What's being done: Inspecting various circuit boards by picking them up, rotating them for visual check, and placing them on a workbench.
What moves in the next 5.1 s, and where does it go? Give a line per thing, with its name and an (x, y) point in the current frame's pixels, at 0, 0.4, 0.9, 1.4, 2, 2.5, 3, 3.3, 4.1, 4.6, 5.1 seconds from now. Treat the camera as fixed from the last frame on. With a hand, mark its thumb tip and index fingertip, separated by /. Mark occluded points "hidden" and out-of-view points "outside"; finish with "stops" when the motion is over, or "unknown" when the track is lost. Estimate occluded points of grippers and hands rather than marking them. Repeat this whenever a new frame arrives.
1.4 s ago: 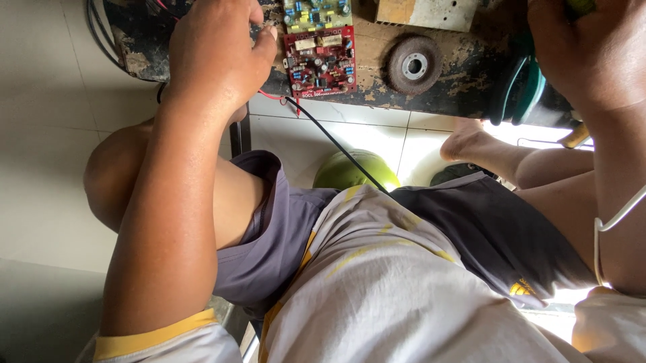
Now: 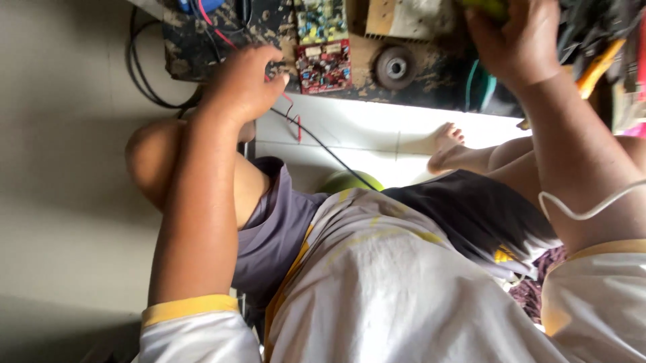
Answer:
yellow-green handled screwdriver: (487, 6) (493, 47) (472, 66) (473, 64) (472, 70) (471, 70) (471, 65) (468, 68) outside outside outside
left hand: (284, 75)/(281, 59) (291, 78)/(285, 61) (288, 38)/(278, 25) (310, 12)/outside (377, 39)/(381, 15) (368, 49)/(378, 12) (371, 66)/(384, 25) (371, 60)/(378, 19) (372, 1)/outside outside outside
right hand: (478, 17)/(494, 11) (490, 61)/(499, 43) (471, 83)/(480, 64) (472, 81)/(484, 64) (467, 86)/(481, 71) (464, 88)/(480, 73) (468, 87)/(483, 67) (470, 85)/(485, 68) (456, 8)/(466, 0) outside outside

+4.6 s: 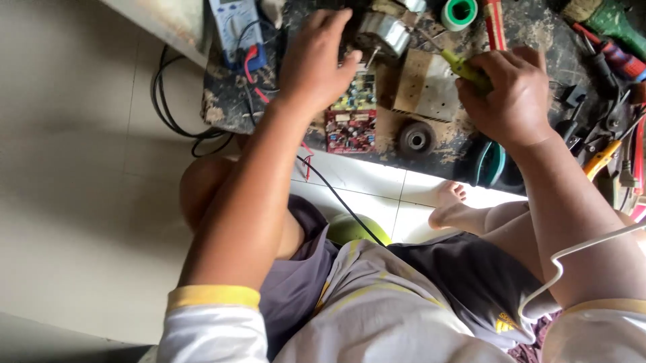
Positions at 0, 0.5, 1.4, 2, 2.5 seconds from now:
yellow-green handled screwdriver: (460, 67) (468, 47) (460, 52) (446, 54) (462, 46)
left hand: (356, 53)/(348, 9) (358, 34)/outside (310, 67)/(311, 40) (302, 90)/(302, 56) (123, 216)/(105, 204)
right hand: (465, 79)/(472, 70) (470, 60)/(479, 48) (461, 68)/(470, 57) (444, 76)/(461, 67) (481, 77)/(508, 47)

